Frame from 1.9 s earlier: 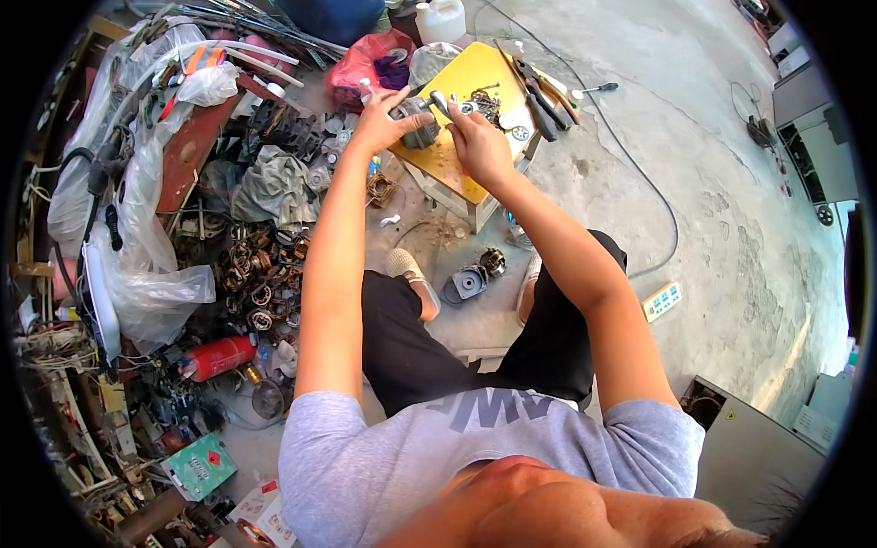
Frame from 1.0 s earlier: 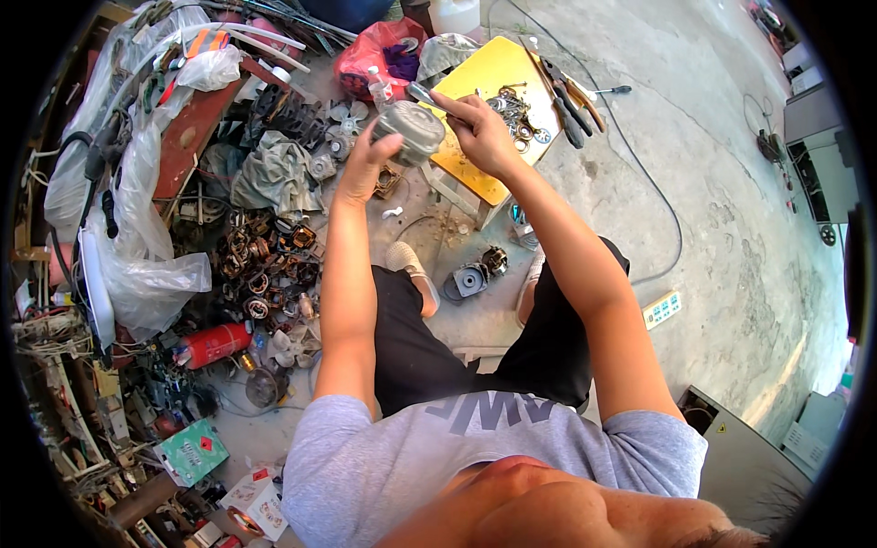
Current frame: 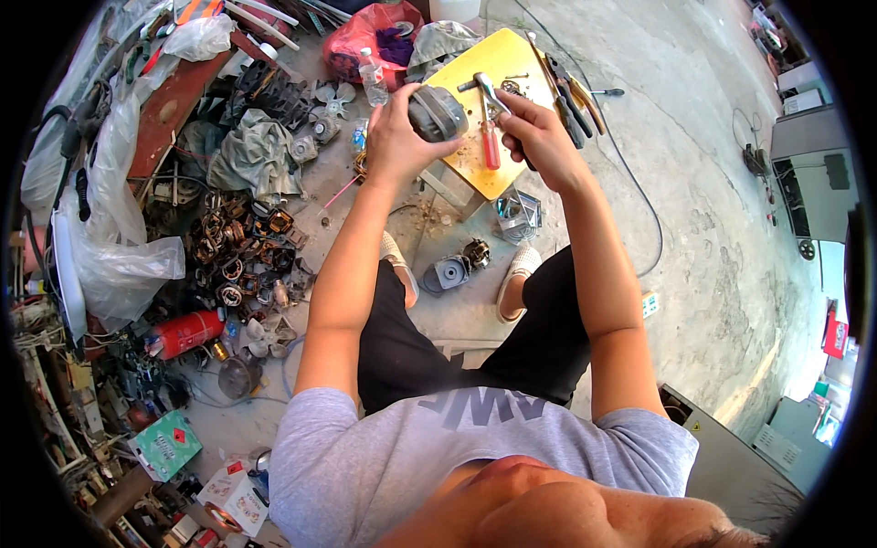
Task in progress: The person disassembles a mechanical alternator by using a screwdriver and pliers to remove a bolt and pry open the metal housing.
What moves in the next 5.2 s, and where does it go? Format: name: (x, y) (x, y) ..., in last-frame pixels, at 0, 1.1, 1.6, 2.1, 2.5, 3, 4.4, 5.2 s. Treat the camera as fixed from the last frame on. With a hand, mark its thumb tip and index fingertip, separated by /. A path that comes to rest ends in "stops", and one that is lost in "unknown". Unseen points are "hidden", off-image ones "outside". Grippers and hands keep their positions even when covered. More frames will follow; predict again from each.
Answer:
ratchet wrench with black handle: (502, 110) (508, 125) (464, 109) (472, 124) (472, 122) (482, 123) (472, 119) (478, 133)
right hand: (499, 117)/(491, 93) (495, 120)/(494, 133) (484, 126)/(497, 129) (485, 140)/(476, 122) (487, 155)/(480, 119) (487, 131)/(482, 127) (472, 120)/(480, 128) (483, 159)/(487, 121)

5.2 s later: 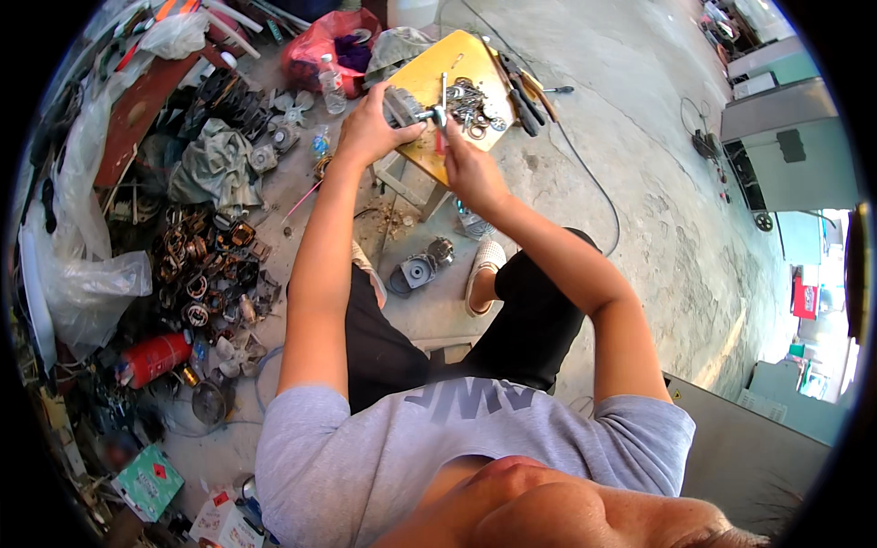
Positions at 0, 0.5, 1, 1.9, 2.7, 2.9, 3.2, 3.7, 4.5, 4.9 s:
ratchet wrench with black handle: (443, 127) (480, 122) (479, 120) (442, 96) (501, 83) (500, 84) (493, 71) stops
red-handled screwdriver: (441, 116) (441, 116) (441, 116) (441, 116) (441, 116) (441, 116) (441, 116) (477, 63) (480, 90) (475, 89)
left hand: (420, 125)/(387, 82) (426, 115)/(392, 92) (415, 88)/(392, 75) (418, 124)/(386, 75) (422, 126)/(395, 75) (423, 129)/(400, 76) (424, 130)/(386, 75) (424, 125)/(383, 81) (420, 143)/(395, 91) (419, 142)/(393, 90)
right hand: (447, 153)/(450, 116) (475, 138)/(470, 120) (471, 140)/(464, 121) (453, 107)/(467, 115) (503, 95)/(504, 93) (501, 95)/(503, 94) (447, 121)/(472, 118) (502, 74)/(496, 74) (520, 77)/(497, 88) (518, 76)/(501, 85)

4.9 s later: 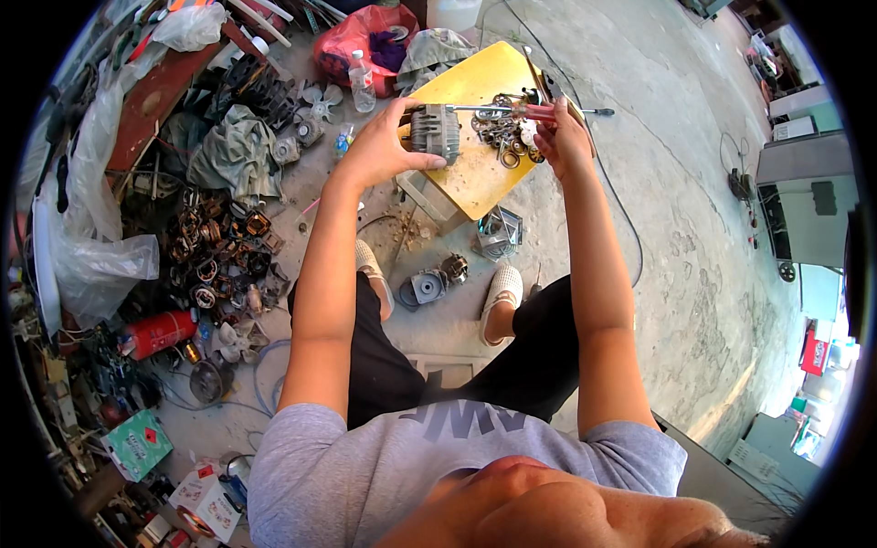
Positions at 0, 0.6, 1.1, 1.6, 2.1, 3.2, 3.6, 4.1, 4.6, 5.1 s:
right hand: (559, 99)/(539, 107) (561, 104)/(552, 101) (569, 106)/(558, 97) (561, 106)/(555, 97) (558, 108)/(553, 99) (570, 104)/(566, 95) stops

